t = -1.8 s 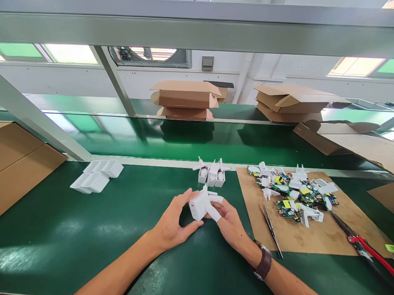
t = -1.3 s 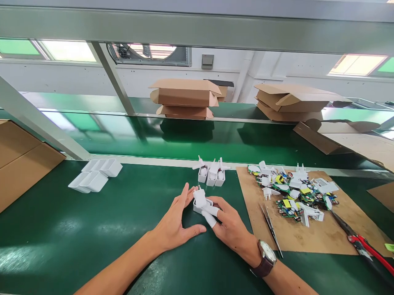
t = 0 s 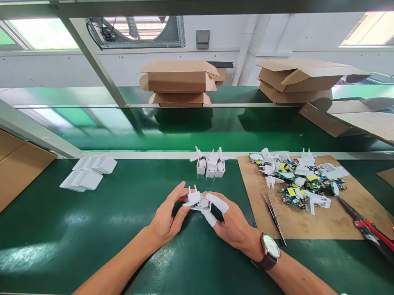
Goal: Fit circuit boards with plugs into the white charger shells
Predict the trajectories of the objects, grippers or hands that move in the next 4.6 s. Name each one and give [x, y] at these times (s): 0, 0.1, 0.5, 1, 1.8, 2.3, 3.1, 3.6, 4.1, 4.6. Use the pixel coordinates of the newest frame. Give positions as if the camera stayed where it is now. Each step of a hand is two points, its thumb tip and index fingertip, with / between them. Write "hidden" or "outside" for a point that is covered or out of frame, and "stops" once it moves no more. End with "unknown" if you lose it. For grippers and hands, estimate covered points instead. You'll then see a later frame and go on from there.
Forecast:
white charger with plug: [198, 202] [198, 201] [200, 203] [202, 203] [202, 205] [203, 204] [184, 172] [193, 168] stops
white charger shell: [108, 164] [108, 164] [108, 164] [108, 164] [108, 164] [108, 164] [108, 164] [108, 164] [142, 183] [182, 207]
left hand: [158, 202]/[156, 179] [159, 204]/[156, 179] [170, 210]/[160, 183] [171, 211]/[162, 183] [169, 210]/[162, 182] [170, 210]/[163, 182] [156, 169]/[145, 149] [134, 166]/[128, 150] unknown
right hand: [180, 206]/[175, 191] [180, 206]/[175, 193] [180, 195]/[174, 193] [177, 197]/[172, 194] [177, 198]/[172, 196] [176, 198]/[172, 196] [191, 175]/[192, 163] [188, 183]/[186, 166] [189, 185]/[184, 172] [272, 199]/[250, 184]

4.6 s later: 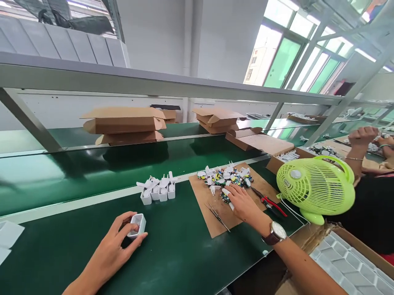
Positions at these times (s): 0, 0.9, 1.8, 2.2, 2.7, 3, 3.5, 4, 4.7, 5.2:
white charger shell: [137, 225] [129, 220] [136, 214] [138, 215] [136, 215] [136, 215] [132, 215] [133, 214] [138, 218] [137, 216]
circuit board with plug: [227, 197] [165, 214] [155, 214] [155, 218] [154, 219] [153, 216] [152, 215] [152, 216] [154, 220] [151, 221]
left hand: [115, 230]/[110, 228] [118, 234]/[117, 216] [116, 235]/[110, 210] [117, 235]/[114, 212] [117, 234]/[116, 212] [117, 237]/[116, 213] [119, 236]/[116, 213] [119, 235]/[117, 213] [125, 241]/[121, 211] [122, 237]/[118, 207]
right hand: [209, 197]/[196, 191] [146, 227]/[136, 210] [141, 228]/[131, 213] [138, 233]/[129, 218] [137, 235]/[128, 220] [138, 235]/[131, 219] [138, 234]/[130, 216] [138, 234]/[130, 217] [132, 242]/[126, 222] [136, 236]/[124, 235]

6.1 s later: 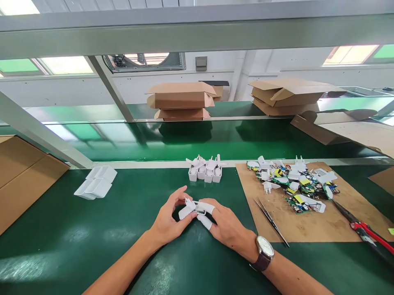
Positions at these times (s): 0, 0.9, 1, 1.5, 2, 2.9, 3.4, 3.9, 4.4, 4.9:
white charger with plug: [193, 174] [193, 174] [193, 174] [193, 174] [193, 174] [190, 148] hidden hidden hidden hidden
row of white chargers: [208, 172] [208, 172] [208, 172] [208, 172] [208, 172] [199, 146] [156, 148] stops
white charger shell: [198, 209] [197, 210] [197, 209] [199, 210] [196, 207] [184, 148] hidden hidden hidden hidden
white charger shell: hidden hidden hidden [81, 190] [81, 190] [81, 190] [81, 190] [123, 191] [147, 200] [197, 218]
left hand: [165, 207]/[160, 183] [168, 213]/[159, 184] [170, 216]/[161, 186] [170, 215]/[166, 191] [168, 210]/[165, 189] [158, 149]/[151, 139] [117, 167]/[111, 156] [98, 170]/[95, 172] [125, 178]/[118, 177] [160, 189]/[154, 193]
right hand: [176, 211]/[168, 203] [175, 206]/[170, 199] [175, 201]/[170, 197] [174, 201]/[168, 202] [174, 200]/[166, 198] [178, 148]/[178, 142] [196, 162]/[194, 155] [214, 171]/[210, 165] [274, 183]/[258, 168] [260, 164]/[252, 157]

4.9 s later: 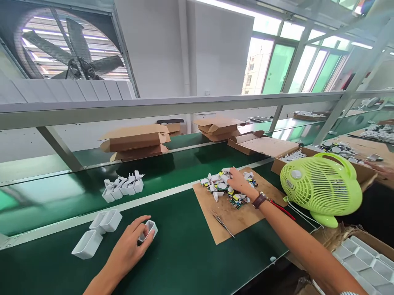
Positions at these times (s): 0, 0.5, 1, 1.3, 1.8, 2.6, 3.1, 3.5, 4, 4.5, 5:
white charger shell: [148, 232] [142, 230] [141, 222] [144, 219] [142, 217] [145, 218] [146, 217] [147, 218] [151, 219] [150, 218] [153, 220]
circuit board with plug: [228, 175] [184, 201] [177, 209] [170, 210] [161, 213] [159, 219] [160, 222] [161, 222] [163, 227] [159, 225] [162, 223]
left hand: [123, 227]/[117, 235] [125, 233]/[126, 234] [133, 242]/[131, 223] [133, 248]/[127, 219] [121, 242]/[125, 218] [127, 244]/[124, 219] [127, 245]/[125, 218] [128, 244]/[125, 218] [133, 246]/[130, 217] [133, 244]/[128, 215] [134, 243]/[119, 214]
right hand: [201, 174]/[195, 171] [154, 210]/[153, 201] [162, 223]/[150, 212] [160, 220]/[147, 208] [152, 225]/[141, 210] [151, 231]/[137, 218] [153, 233]/[138, 225] [152, 234]/[137, 224] [146, 240]/[136, 227] [147, 238]/[135, 235] [148, 235]/[140, 240]

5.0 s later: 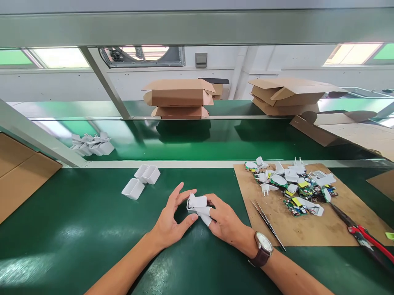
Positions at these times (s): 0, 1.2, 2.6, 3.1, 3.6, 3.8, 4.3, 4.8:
white charger shell: [196, 206] [195, 205] [200, 207] [200, 211] [198, 203] [203, 197] [203, 199] [199, 206]
circuit board with plug: [196, 202] [191, 203] [205, 190] [205, 189] [205, 188] [202, 192] stops
left hand: [166, 210]/[155, 180] [163, 205]/[164, 193] [172, 214]/[161, 184] [170, 213]/[164, 192] [171, 214]/[161, 187] [176, 219]/[159, 184] [174, 216]/[158, 182] [168, 212]/[160, 188]
right hand: [179, 208]/[171, 209] [175, 209]/[168, 199] [175, 202]/[169, 193] [174, 202]/[167, 197] [178, 198]/[173, 191] [182, 200]/[175, 198] [180, 200]/[173, 195] [176, 198]/[169, 197]

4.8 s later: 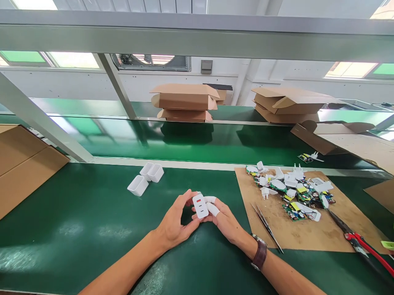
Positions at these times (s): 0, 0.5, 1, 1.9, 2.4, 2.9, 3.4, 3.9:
white charger shell: [200, 206] [195, 202] [214, 179] stops
circuit board with plug: [201, 194] [200, 195] [215, 172] stops
white charger shell: [138, 185] [138, 185] [138, 185] [134, 189] [152, 207] [177, 201] [184, 205] [190, 202]
circuit board with plug: [307, 157] [307, 157] [307, 157] [307, 157] [307, 157] [307, 157] [273, 159] [271, 146]
left hand: [168, 212]/[163, 188] [162, 195]/[156, 176] [178, 177]/[175, 160] [116, 174]/[103, 160] [140, 196]/[138, 178] [156, 191]/[156, 172] [163, 202]/[159, 177] [166, 204]/[163, 177]
right hand: [178, 199]/[170, 198] [176, 206]/[169, 197] [171, 214]/[163, 211] [170, 215]/[164, 211] [168, 214]/[163, 208] [177, 201]/[173, 194] [223, 154]/[224, 148] [228, 152]/[224, 143]

